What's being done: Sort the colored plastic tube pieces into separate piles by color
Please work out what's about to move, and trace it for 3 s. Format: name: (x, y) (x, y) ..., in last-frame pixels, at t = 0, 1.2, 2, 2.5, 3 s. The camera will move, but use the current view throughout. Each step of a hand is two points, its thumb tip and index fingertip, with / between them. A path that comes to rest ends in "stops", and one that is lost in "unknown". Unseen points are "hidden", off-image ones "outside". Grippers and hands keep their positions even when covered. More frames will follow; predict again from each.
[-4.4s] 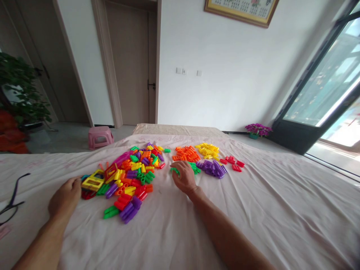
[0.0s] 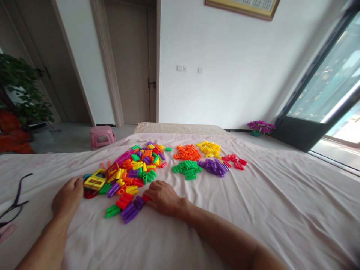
purple tube piece: (138, 202) (138, 202) (160, 187) (226, 158) (219, 163)
right hand: (145, 203)/(145, 197) (191, 163)/(185, 161) (160, 193)/(154, 185) (221, 160)/(223, 154) (218, 163)/(218, 157)

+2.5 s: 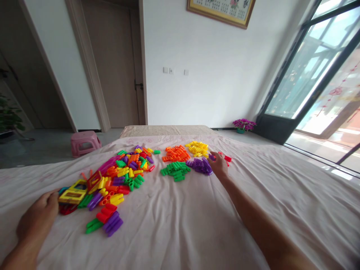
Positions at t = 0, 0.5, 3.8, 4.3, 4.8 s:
purple tube piece: (212, 157) (206, 162) hidden hidden hidden
flat magenta plastic plate: (109, 164) (109, 164) hidden (124, 158) (113, 159)
right hand: (208, 159)/(210, 153) (205, 162)/(204, 156) (184, 179)/(178, 183) stops

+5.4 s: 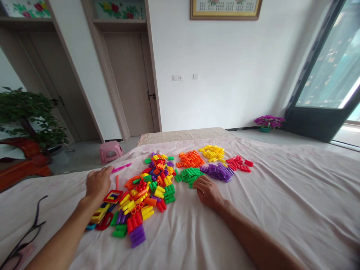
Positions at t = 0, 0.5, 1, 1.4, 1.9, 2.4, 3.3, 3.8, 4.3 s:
flat magenta plastic plate: (119, 169) (86, 201) stops
left hand: (106, 176)/(113, 170) (121, 198)/(124, 183) (136, 204)/(132, 187) (132, 203)/(129, 188) (131, 202)/(126, 187) stops
right hand: (200, 188)/(192, 191) (168, 163)/(168, 160) (149, 177)/(154, 171) (164, 158)/(165, 160) (154, 172)/(154, 171) (156, 175)/(156, 174) (155, 158)/(153, 157) (153, 157)/(151, 161) (142, 166)/(144, 169)

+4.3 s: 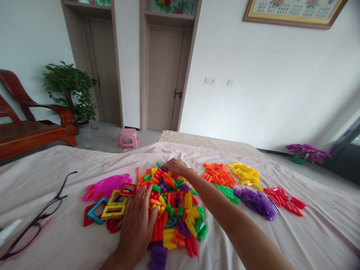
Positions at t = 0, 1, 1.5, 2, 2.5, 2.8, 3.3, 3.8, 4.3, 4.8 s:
pile of mixed-color tube pieces: (172, 205) (164, 208) (164, 206) (166, 203) (164, 204) (165, 198) (162, 198) stops
green tube piece: hidden hidden hidden hidden (203, 220) (203, 220) (203, 220) (199, 219) (227, 213) (239, 210)
left hand: (153, 207)/(151, 188) (173, 232)/(175, 213) (177, 250)/(179, 220) (173, 229)/(178, 211) (199, 255)/(200, 246) (180, 224)/(186, 214) (156, 234)/(143, 208) (146, 207)/(143, 192) (97, 204)/(103, 193) (95, 202)/(96, 193)
right hand: (165, 166)/(165, 169) (194, 189)/(188, 184) (205, 217)/(199, 214) (203, 217)/(198, 215) (212, 213)/(203, 217) (213, 214)/(204, 216) (212, 213)/(206, 221) (204, 226)/(204, 222) (222, 214)/(223, 211) (240, 213)/(238, 206)

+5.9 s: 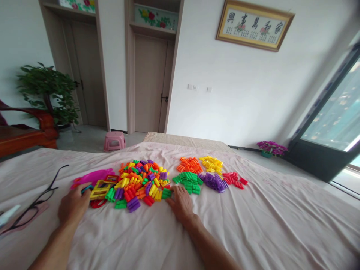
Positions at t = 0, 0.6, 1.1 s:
green tube piece: (166, 194) (171, 192) (198, 182)
right hand: (170, 198)/(169, 193) (174, 194)/(172, 190) (197, 182)/(196, 177)

